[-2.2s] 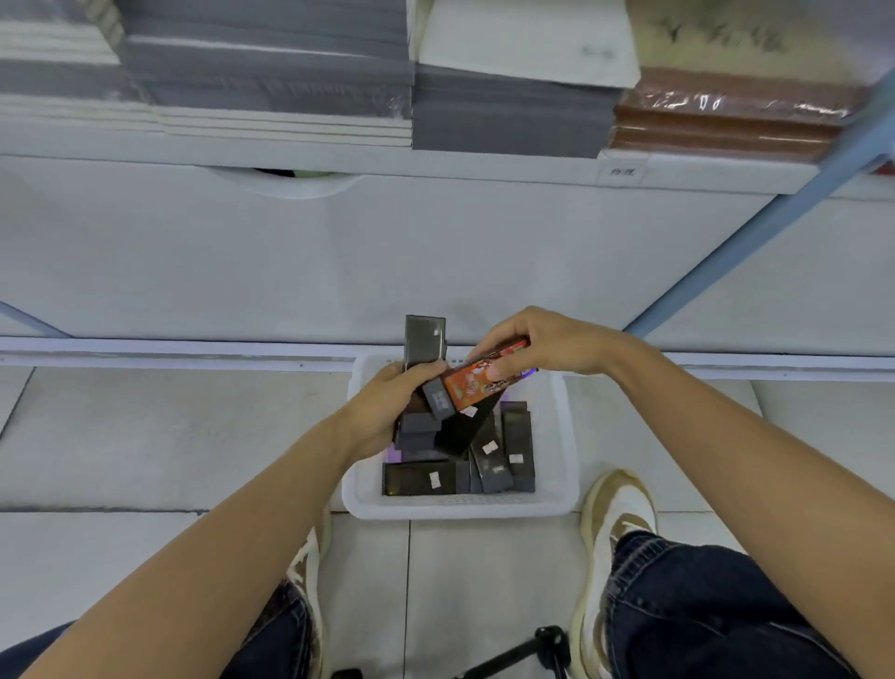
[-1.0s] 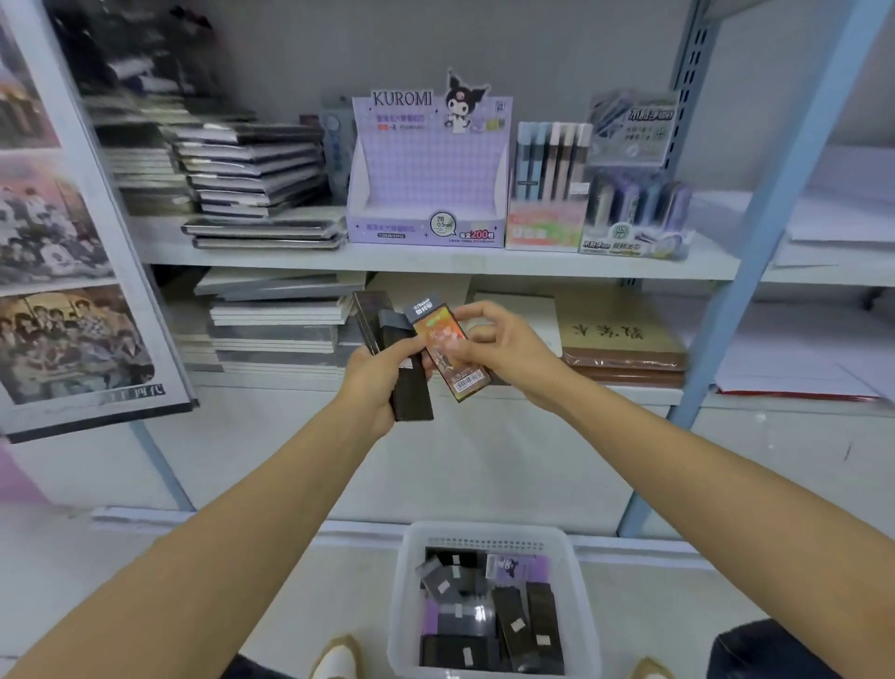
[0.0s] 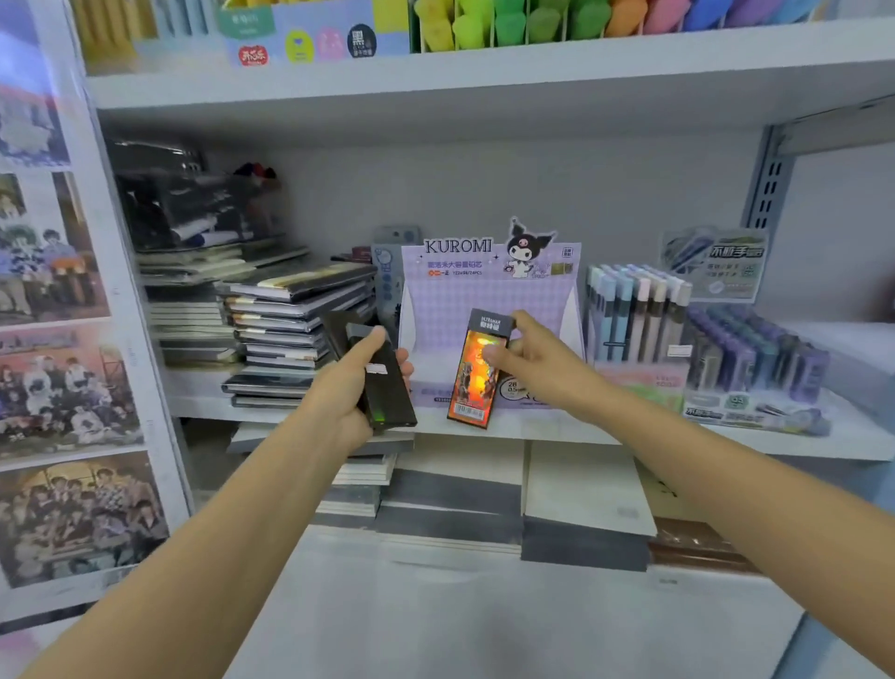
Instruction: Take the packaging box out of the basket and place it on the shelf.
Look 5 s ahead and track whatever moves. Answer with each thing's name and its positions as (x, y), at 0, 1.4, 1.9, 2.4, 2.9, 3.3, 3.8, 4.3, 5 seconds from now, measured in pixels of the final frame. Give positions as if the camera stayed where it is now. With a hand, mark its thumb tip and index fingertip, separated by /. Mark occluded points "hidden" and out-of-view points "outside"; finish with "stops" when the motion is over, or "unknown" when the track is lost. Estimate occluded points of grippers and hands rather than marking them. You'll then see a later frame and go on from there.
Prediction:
orange-print box with grey cap: (480, 368) (426, 320) (419, 307) (419, 307) (419, 307) (419, 307) hidden hidden hidden
second orange-print box with grey cap: (385, 381) (387, 374) (407, 378) (441, 342) (454, 307) (442, 319) (433, 323) (432, 319) (430, 311)
black box with purple print: (350, 336) (334, 330) (356, 329) (360, 340) (360, 338) (359, 339) (358, 345) (408, 346) (422, 338)
second black box with purple print: hidden hidden hidden hidden (338, 353) (341, 349) (345, 353) (366, 378) (363, 361)
left hand: (390, 331)/(403, 349) (386, 336)/(383, 344) (410, 333)/(408, 340) (389, 333)/(400, 340) (379, 334)/(389, 345) (382, 335)/(390, 348) (389, 344)/(394, 352) (405, 348)/(401, 355) (404, 331)/(400, 338)
right hand: (482, 347)/(489, 337) (433, 320)/(430, 296) (404, 320)/(403, 317) (446, 286)/(454, 282) (461, 289)/(459, 272) (441, 295)/(440, 291) (438, 306)/(440, 288) (444, 299)/(437, 291) (440, 338)/(432, 353)

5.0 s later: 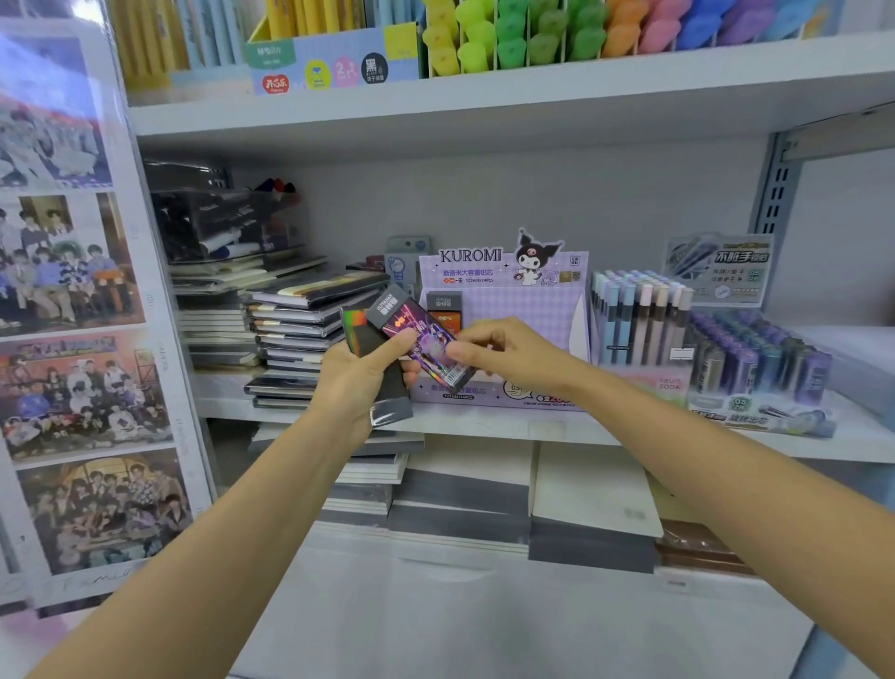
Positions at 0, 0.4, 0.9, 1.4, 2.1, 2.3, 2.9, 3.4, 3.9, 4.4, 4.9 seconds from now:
black box with purple print: (422, 337) (449, 300) (428, 322) (425, 328) (443, 323) (443, 323) (443, 323) hidden hidden hidden hidden
second black box with purple print: (375, 364) (382, 364) (373, 374) (385, 374) (421, 322) (424, 324) (466, 295) (443, 331) stops
left hand: (413, 335)/(410, 342) (397, 350)/(409, 343) (383, 354)/(388, 354) (396, 370)/(400, 361) (376, 295)/(426, 329) (424, 332)/(428, 340) (436, 416)/(430, 360) (426, 428)/(431, 372) (422, 460)/(429, 412) outside outside
right hand: (446, 341)/(440, 356) (471, 276)/(474, 258) (458, 301)/(460, 289) (454, 309)/(451, 287) (465, 337)/(457, 329) (466, 344)/(457, 349) (486, 272)/(488, 261) (447, 305)/(444, 293) (444, 337)/(441, 322) outside outside

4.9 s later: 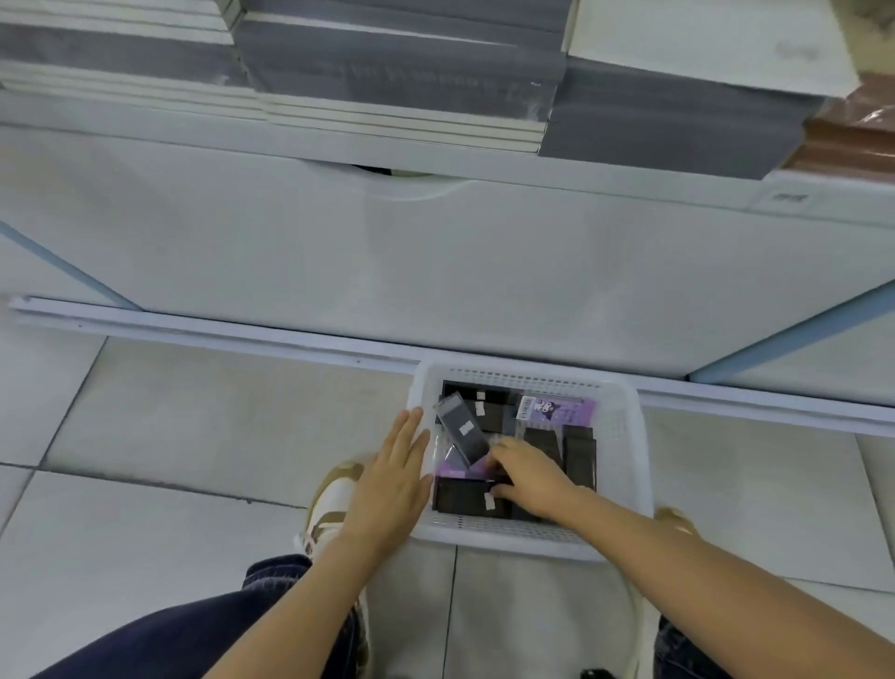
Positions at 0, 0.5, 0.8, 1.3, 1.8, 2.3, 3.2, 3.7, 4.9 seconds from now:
lilac Kuromi box: (461, 469) (471, 479) (486, 444) (502, 336) (514, 232) hidden hidden hidden hidden
black box with dark red holographic print: (468, 497) (467, 502) (476, 465) (460, 350) (396, 298) hidden hidden hidden hidden
black box with dark holographic print: hidden hidden hidden (410, 348) (321, 234) hidden hidden hidden hidden
left hand: (432, 480)/(424, 434) (432, 464)/(425, 421) (428, 445)/(424, 416) (428, 339)/(446, 329) (394, 253)/(397, 241) unknown
right hand: (488, 491)/(486, 465) (489, 508)/(500, 497) (490, 474)/(488, 464) (482, 353)/(467, 341) (486, 256)/(475, 226) unknown

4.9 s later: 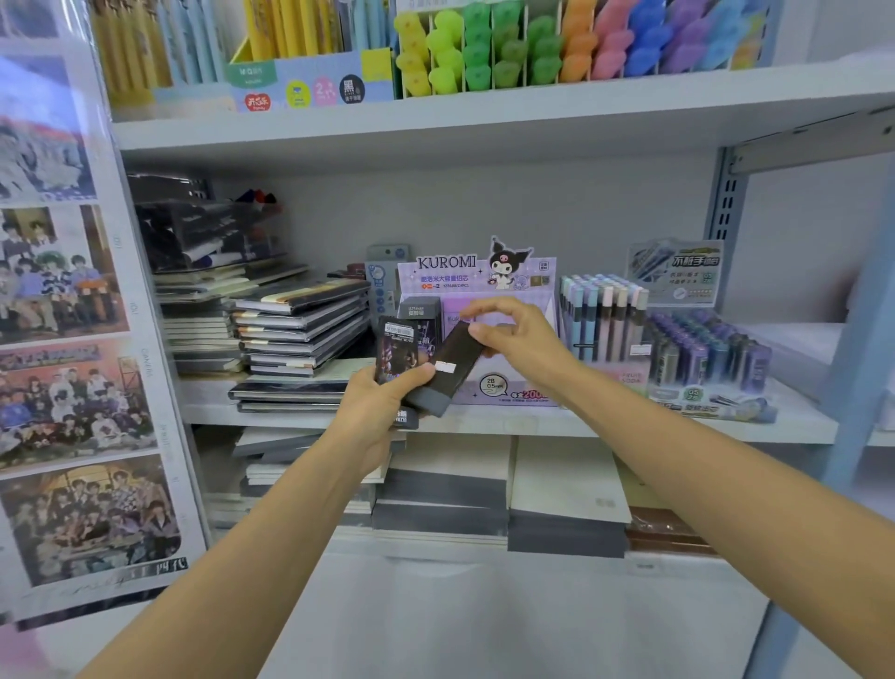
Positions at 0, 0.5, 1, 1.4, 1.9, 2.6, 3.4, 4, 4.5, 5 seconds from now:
black box with dark red holographic print: (446, 368) (462, 333) (477, 331) (421, 331) (406, 339) (413, 330) stops
black box with dark holographic print: (399, 367) (413, 372) (408, 360) (366, 366) (369, 370) (445, 351) (481, 361) (503, 302) (508, 319) (496, 325)
left hand: (432, 368)/(425, 364) (421, 323)/(445, 347) (425, 360)/(433, 359) (373, 365)/(380, 359) (378, 368)/(376, 360) (427, 336)/(444, 365) (500, 394)/(474, 351) (474, 418)/(469, 366) (467, 422)/(471, 373) (464, 425)/(469, 377)
right hand: (473, 325)/(463, 316) (480, 342)/(474, 337) (478, 297)/(476, 279) (433, 312)/(436, 297) (415, 326)/(413, 302) (463, 350)/(449, 337) (488, 323)/(492, 312) (510, 280)/(512, 268) (505, 294)/(502, 282) (495, 306)/(492, 290)

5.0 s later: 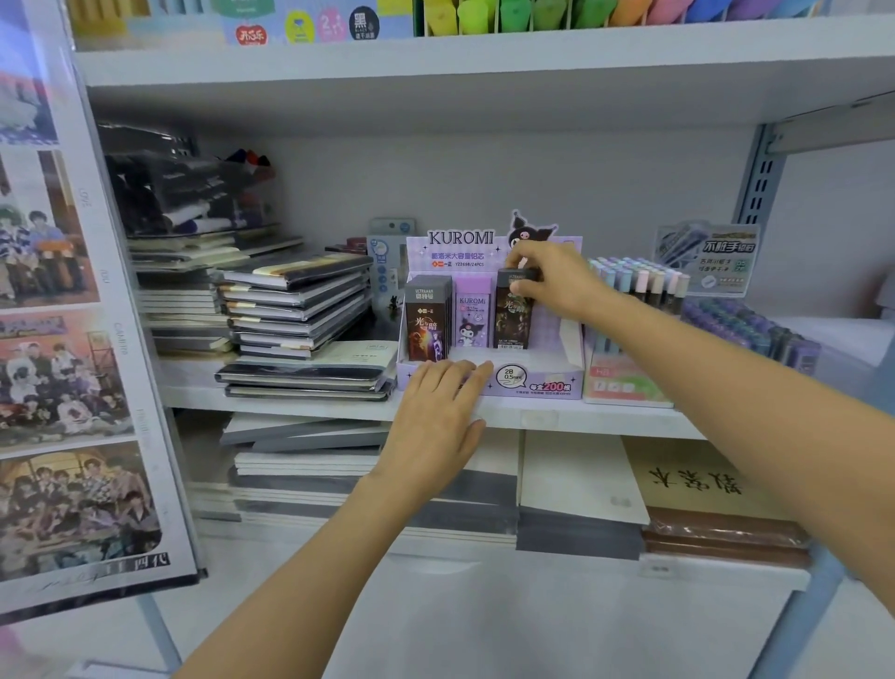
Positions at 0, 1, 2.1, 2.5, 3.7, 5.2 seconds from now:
black box with violet figure print: hidden hidden hidden outside (532, 675) (538, 306)
black box with pink holographic print: hidden hidden hidden hidden outside (425, 375)
second lilac Kuromi box: hidden outside outside outside outside (430, 462)
left hand: (477, 418)/(484, 365) outside outside outside outside (468, 386)/(453, 379)
right hand: (514, 288)/(510, 270) outside outside outside (524, 676)/(515, 628) (567, 280)/(569, 262)

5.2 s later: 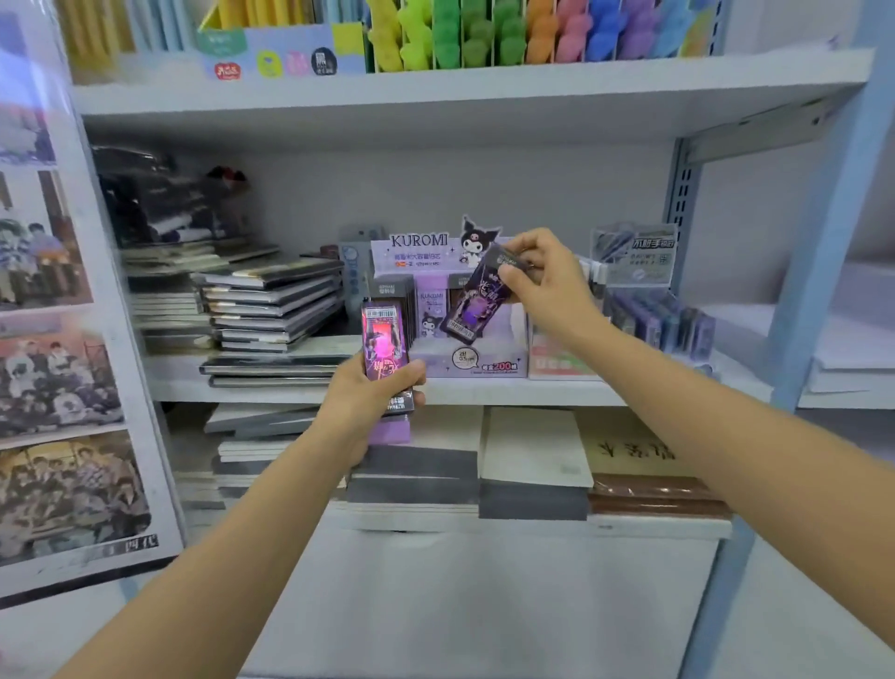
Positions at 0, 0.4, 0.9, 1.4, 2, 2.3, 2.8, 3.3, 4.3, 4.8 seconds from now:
black box with violet figure print: (481, 294) (470, 303) (467, 310) (469, 323) (469, 323) hidden hidden hidden hidden hidden
black box with pink holographic print: (386, 356) (394, 330) (395, 333) (421, 332) (449, 337) (470, 305) (466, 300) stops
second lilac Kuromi box: (389, 424) (388, 401) (389, 404) (398, 375) (395, 345) (405, 350) (399, 354) (395, 357) (431, 308) (452, 337)
left hand: (422, 363)/(411, 360) (427, 348)/(409, 344) (429, 354)/(411, 347) (448, 362)/(429, 349) (431, 337)/(419, 326) (428, 334)/(423, 323) (414, 346)/(413, 336) (411, 349)/(407, 340) (398, 279)/(423, 310) (442, 338)/(450, 345)
right hand: (504, 271)/(504, 256) (477, 278)/(472, 266) (470, 286)/(467, 273) (444, 303)/(438, 288) (446, 319)/(447, 309) (472, 277)/(469, 258) (471, 280)/(469, 271) (466, 289)/(463, 270) (474, 323)/(465, 307) (448, 303)/(438, 277)

